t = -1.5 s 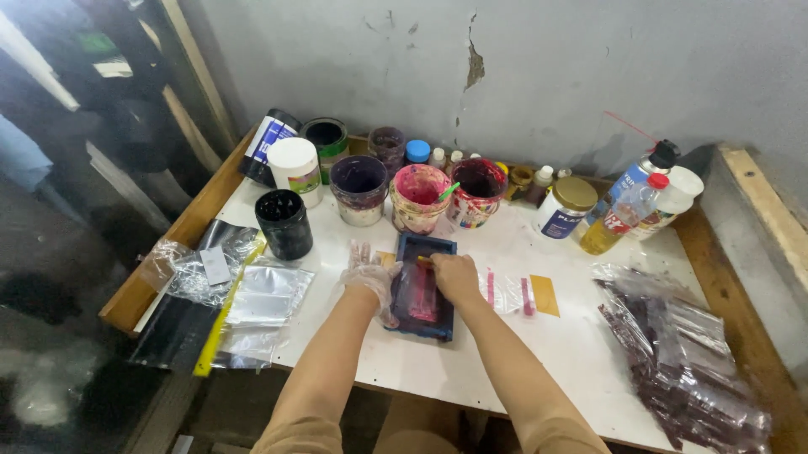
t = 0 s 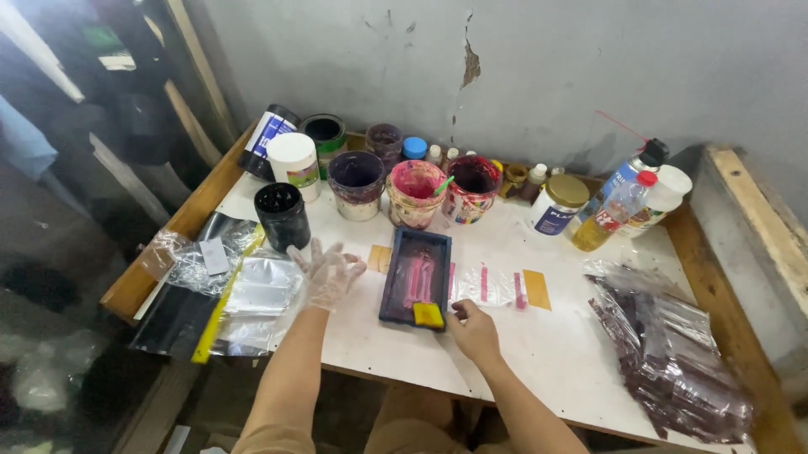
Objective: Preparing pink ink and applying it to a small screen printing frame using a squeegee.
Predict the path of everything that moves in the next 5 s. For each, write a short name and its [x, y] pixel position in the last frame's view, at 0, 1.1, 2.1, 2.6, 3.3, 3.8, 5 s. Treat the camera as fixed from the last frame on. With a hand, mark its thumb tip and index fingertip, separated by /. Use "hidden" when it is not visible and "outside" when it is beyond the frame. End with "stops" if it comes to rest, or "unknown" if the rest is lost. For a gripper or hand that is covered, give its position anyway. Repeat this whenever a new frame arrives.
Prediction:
small blue screen printing frame: [417, 279] [414, 276] [417, 276] [426, 268] [432, 264] [435, 259] [397, 278]
yellow squeegee: [428, 314] [424, 313] [428, 314] [444, 300] [457, 293] [466, 282] [408, 320]
left hand: [366, 276]/[366, 265] [384, 266]/[357, 248] [384, 268]/[357, 244] [386, 270]/[356, 245] [380, 266]/[354, 246] [392, 244]/[383, 252] [372, 295]/[357, 302]
right hand: [447, 318]/[451, 308] [432, 329]/[435, 309] [430, 330]/[435, 306] [448, 317]/[448, 295] [463, 306]/[461, 286] [470, 296]/[470, 277] [417, 340]/[419, 314]

